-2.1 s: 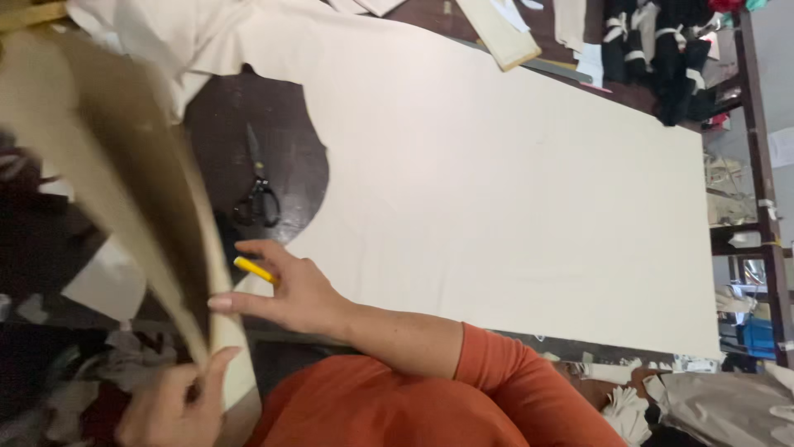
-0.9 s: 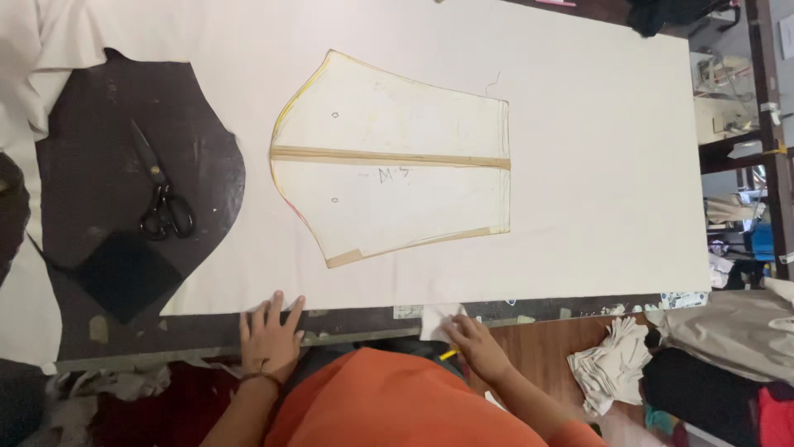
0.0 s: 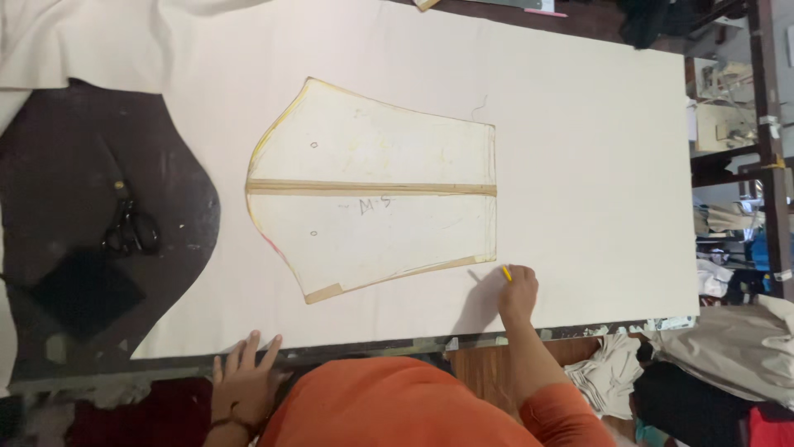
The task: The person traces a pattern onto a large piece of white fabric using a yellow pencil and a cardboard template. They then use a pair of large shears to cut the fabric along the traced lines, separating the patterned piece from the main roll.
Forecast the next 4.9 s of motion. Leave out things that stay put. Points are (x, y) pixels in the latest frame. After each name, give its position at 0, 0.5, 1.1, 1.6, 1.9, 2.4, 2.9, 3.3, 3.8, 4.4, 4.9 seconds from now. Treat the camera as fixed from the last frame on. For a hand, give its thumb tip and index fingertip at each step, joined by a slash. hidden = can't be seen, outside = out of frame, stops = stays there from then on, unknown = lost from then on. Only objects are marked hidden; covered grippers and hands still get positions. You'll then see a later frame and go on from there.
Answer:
cardboard sleeve template: (372, 189) (366, 191) (355, 216) stops
yellow pencil: (507, 274) (503, 248) (499, 265) (498, 266) (498, 265) (499, 271) stops
left hand: (287, 376)/(279, 340) (296, 294)/(293, 266) (282, 321)/(284, 294) (274, 316)/(281, 295) (272, 318)/(280, 294) stops
right hand: (517, 286)/(510, 267) (477, 252)/(495, 253) (479, 270)/(488, 272) (477, 273)/(487, 274) (476, 271)/(488, 274) (479, 277)/(489, 278) stops

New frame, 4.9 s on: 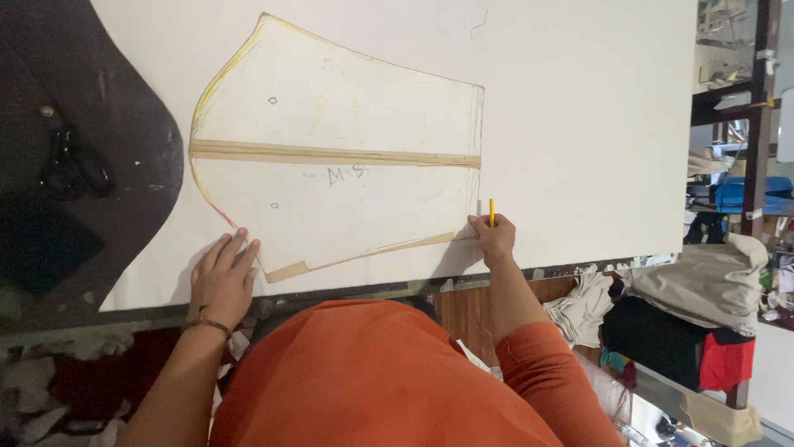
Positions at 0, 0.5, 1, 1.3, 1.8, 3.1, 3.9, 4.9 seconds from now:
yellow pencil: (491, 214) (490, 213) (491, 211) (493, 212) (499, 206) (203, 138) (228, 71) (290, 19)
left hand: (253, 270)/(259, 246) (251, 271)/(256, 245) (255, 269)/(259, 244) (259, 268)/(259, 244) (258, 264)/(259, 245) (245, 194)/(249, 168) (239, 185)/(248, 162) (242, 189)/(258, 151)
right hand: (470, 217)/(478, 222) (469, 216)/(477, 223) (469, 218)/(479, 221) (471, 216)/(480, 220) (488, 209)/(487, 217) (194, 145)/(190, 141) (218, 76)/(216, 75) (278, 18)/(278, 13)

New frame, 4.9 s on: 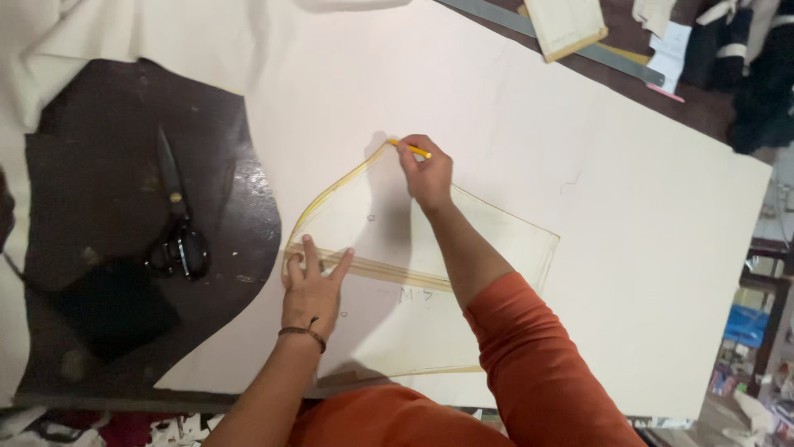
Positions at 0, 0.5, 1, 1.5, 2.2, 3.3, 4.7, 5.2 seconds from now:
yellow pencil: (411, 149) (498, 209) (576, 244) (577, 250) (538, 384) (306, 281) (349, 403) (454, 378)
left hand: (323, 292)/(345, 256) (329, 294)/(344, 258) (325, 293)/(334, 256) (323, 295)/(329, 256) (337, 288)/(336, 248) (325, 249)/(312, 228) (327, 375)/(353, 340) (318, 364)/(359, 333)
right hand: (400, 147)/(401, 141) (491, 207)/(488, 206) (570, 237)/(565, 239) (572, 243)/(570, 241) (534, 377)/(535, 371) (295, 277)/(297, 270) (337, 404)/(338, 396) (446, 378)/(446, 372)

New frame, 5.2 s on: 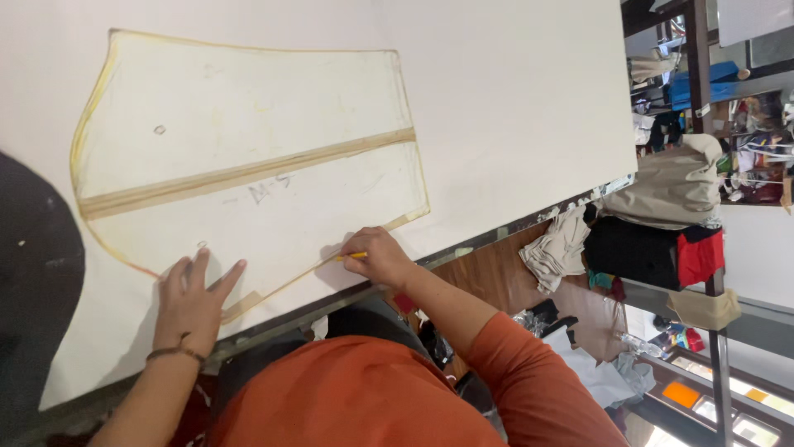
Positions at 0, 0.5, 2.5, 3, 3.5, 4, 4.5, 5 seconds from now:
cardboard sleeve template: (258, 173) (258, 173) (288, 115) (646, 14) (506, 102) (501, 108) (493, 110) (490, 111)
yellow pencil: (352, 256) (468, 187) (518, 216) (579, 169) (481, 212) (509, 206) (582, 182) (580, 177)
left hand: (220, 313)/(239, 263) (196, 315)/(234, 271) (338, 192)/(329, 127) (488, 132)/(479, 122) (449, 174)/(443, 163) (442, 168)/(418, 144) (426, 181)/(407, 165) (417, 196)/(405, 189)
right hand: (343, 260)/(344, 255) (461, 188)/(458, 201) (474, 238)/(461, 189) (575, 147)/(574, 146) (471, 198)/(476, 205) (514, 178)/(507, 189) (570, 176)/(569, 179) (565, 177)/(566, 180)

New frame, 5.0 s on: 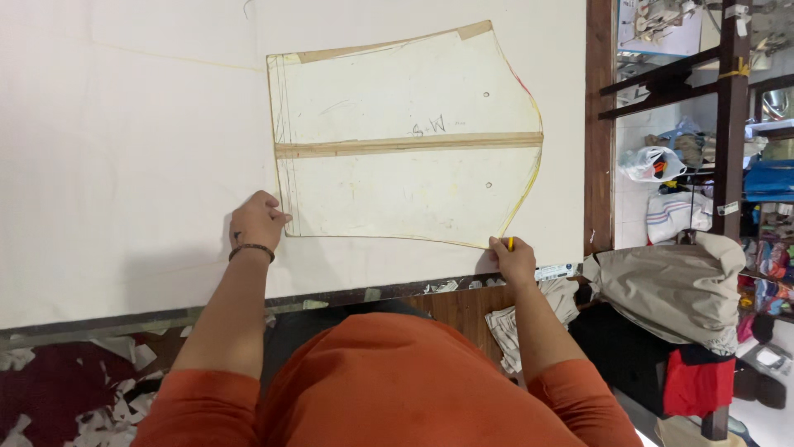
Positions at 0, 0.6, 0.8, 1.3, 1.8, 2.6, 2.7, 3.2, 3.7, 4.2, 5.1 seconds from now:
cardboard sleeve template: (409, 145) (403, 154) (402, 155) (407, 157) (406, 159) (408, 159) (408, 158) (406, 160) stops
yellow pencil: (510, 245) (511, 251) (508, 252) (511, 255) (511, 256) (512, 257) (511, 258) (509, 259) (507, 258) (511, 254) (329, 247)
left hand: (286, 218)/(276, 207) (286, 226)/(267, 216) (284, 224)/(266, 216) (285, 228)/(269, 219) (286, 228)/(269, 220) (285, 226)/(268, 219) (286, 226)/(267, 219) (282, 226)/(262, 219) (282, 224)/(263, 219) (285, 226)/(265, 213) (329, 252)/(337, 232)
right hand: (490, 240)/(496, 244) (489, 251)/(498, 255) (487, 253)/(496, 259) (489, 256)/(495, 259) (489, 258)/(495, 262) (490, 259)/(496, 265) (490, 259)/(496, 265) (487, 260)/(502, 268) (487, 259)/(497, 265) (495, 256)/(500, 266) (347, 250)/(346, 244)

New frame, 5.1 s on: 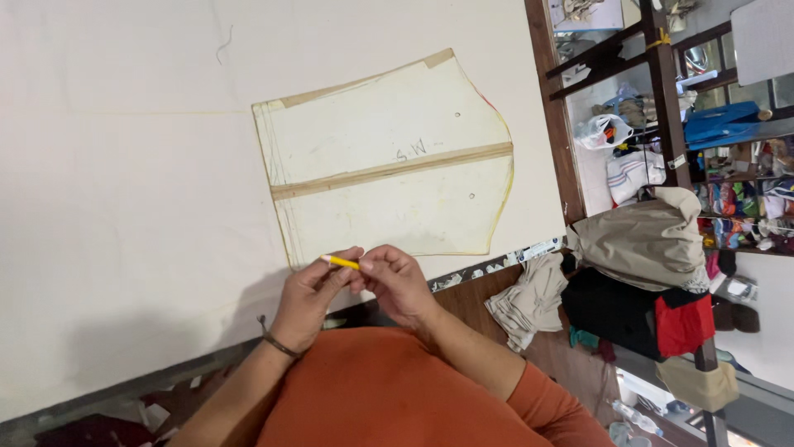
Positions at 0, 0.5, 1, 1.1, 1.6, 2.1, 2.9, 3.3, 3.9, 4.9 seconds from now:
yellow pencil: (346, 263) (299, 300) (297, 329) (297, 331) (305, 321) (300, 306) (293, 311) (288, 302) (290, 307) (264, 308)
left hand: (348, 267)/(350, 248) (304, 289)/(307, 282) (298, 302)/(313, 310) (298, 303)/(313, 309) (304, 303)/(322, 318) (295, 316)/(308, 331) (287, 318)/(305, 336) (281, 312)/(291, 337) (283, 314)/(282, 317) (279, 309)/(285, 301)
right hand: (363, 262)/(360, 257) (297, 276)/(296, 275) (306, 304)/(306, 306) (308, 310)/(309, 311) (321, 301)/(312, 300) (310, 307)/(300, 308) (304, 313)/(292, 314) (302, 304)/(294, 308) (303, 305)/(292, 301) (487, 328)/(488, 326)

